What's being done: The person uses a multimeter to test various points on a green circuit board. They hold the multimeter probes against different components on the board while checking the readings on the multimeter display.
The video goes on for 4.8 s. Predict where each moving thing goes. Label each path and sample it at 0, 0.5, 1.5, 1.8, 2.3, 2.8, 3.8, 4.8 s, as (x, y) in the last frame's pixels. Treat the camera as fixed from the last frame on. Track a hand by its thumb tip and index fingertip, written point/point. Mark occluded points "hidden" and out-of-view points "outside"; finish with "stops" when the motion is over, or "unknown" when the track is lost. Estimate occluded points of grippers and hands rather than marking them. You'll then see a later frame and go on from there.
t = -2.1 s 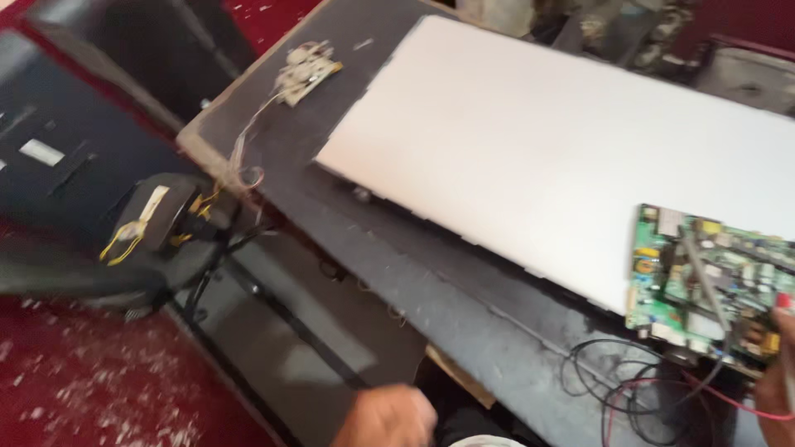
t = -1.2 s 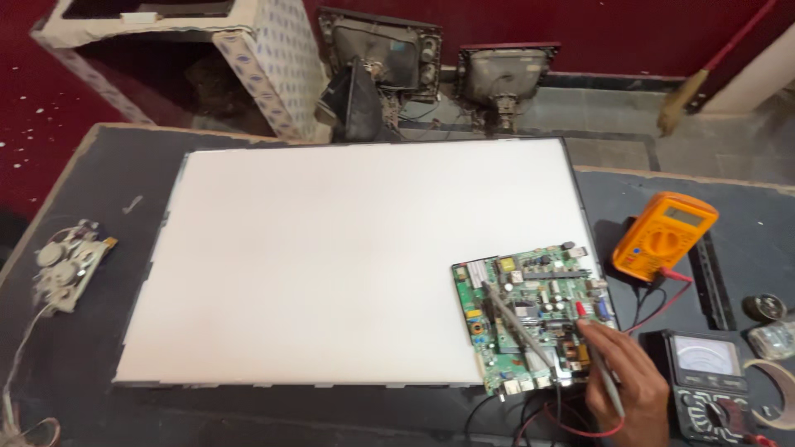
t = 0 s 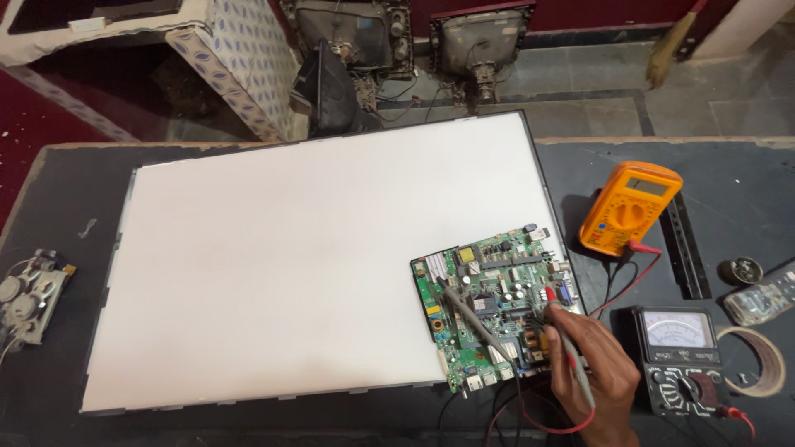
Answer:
grey multimeter probe with red tip and red lead: (570, 348) (576, 356) (571, 333) (571, 338) (576, 331) (540, 364) (524, 362) (528, 359)
grey multimeter probe with black lead: (473, 320) (467, 317) (409, 289) (424, 286) (428, 288) stops
left hand: (390, 386)/(387, 372) (469, 360)/(492, 336) (431, 293)/(424, 284) (440, 287)/(436, 282) (447, 288)/(439, 281) (453, 291)/(445, 286) (445, 294)/(439, 288) (447, 291)/(440, 286)
right hand: (552, 325)/(555, 307) (556, 334)/(558, 316) (545, 311)/(545, 297) (546, 314)/(545, 304) (544, 309)/(536, 302) (513, 325)/(517, 321) (501, 327)/(508, 322) (501, 328)/(508, 322)

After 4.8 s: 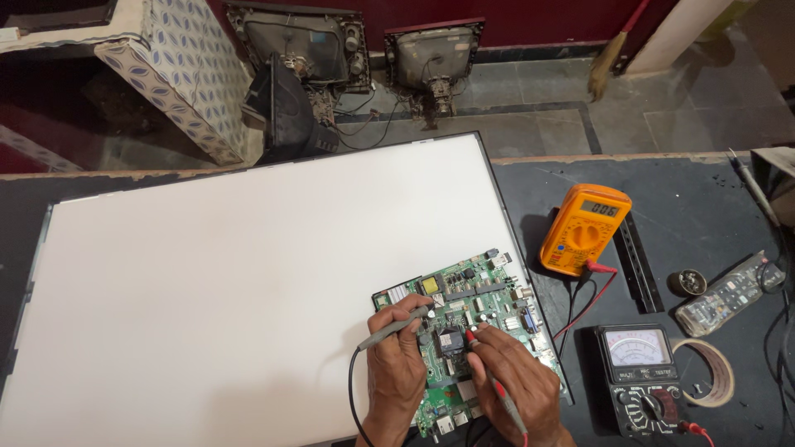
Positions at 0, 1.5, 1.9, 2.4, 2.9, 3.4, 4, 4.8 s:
grey multimeter probe with red tip and red lead: (497, 384) (491, 383) (489, 381) (490, 382) (489, 381) (490, 383) (494, 386) (515, 352)
grey multimeter probe with black lead: (394, 328) (391, 329) (391, 329) (391, 328) (392, 328) (390, 329) (388, 331) (375, 333)
right hand: (469, 352)/(475, 346) (466, 351)/(473, 342) (464, 351)/(471, 340) (464, 349)/(471, 340) (463, 349)/(470, 340) (463, 351)/(471, 340) (472, 352)/(476, 346) (488, 331)/(485, 328)

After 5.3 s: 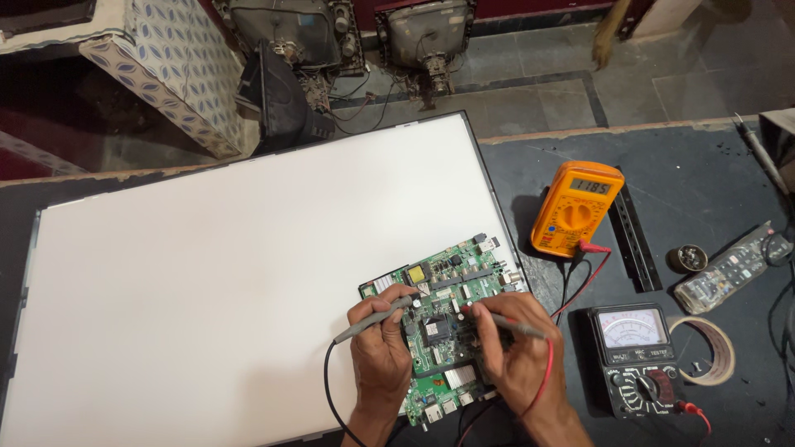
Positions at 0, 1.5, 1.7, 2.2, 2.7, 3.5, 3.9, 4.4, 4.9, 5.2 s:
grey multimeter probe with red tip and red lead: (508, 323) (509, 308) (508, 308) (511, 306) (485, 275) (482, 256) stops
right hand: (480, 309)/(478, 307) (481, 299)/(482, 299) (481, 300)/(480, 299) (487, 295)/(485, 297) (458, 272)/(464, 278) (452, 264)/(464, 278) stops

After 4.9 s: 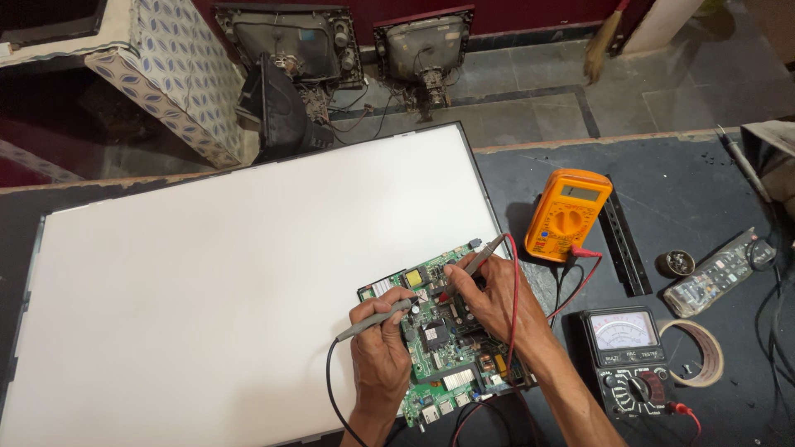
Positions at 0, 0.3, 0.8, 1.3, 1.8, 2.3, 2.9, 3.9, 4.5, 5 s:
grey multimeter probe with red tip and red lead: (475, 263) (474, 264) (473, 258) (468, 243) (463, 236) (471, 238) (568, 239) (582, 331) stops
grey multimeter probe with black lead: (374, 319) (373, 319) (374, 312) (373, 287) (367, 279) (375, 275) (366, 276) (362, 285) stops
left hand: (396, 311)/(391, 306) (396, 311)/(391, 306) (393, 302)/(390, 298) (390, 281)/(383, 274) (386, 270)/(379, 263) (392, 267)/(386, 260) (384, 266)/(379, 261) (384, 278)/(378, 272) stops
right hand: (447, 270)/(459, 284) (447, 269)/(458, 283) (448, 265)/(458, 276) (444, 249)/(456, 259) (441, 244)/(448, 257) (448, 242)/(455, 252) (550, 227)/(525, 235) (558, 316)/(543, 317) (548, 317)/(533, 319) (548, 316)/(533, 320)

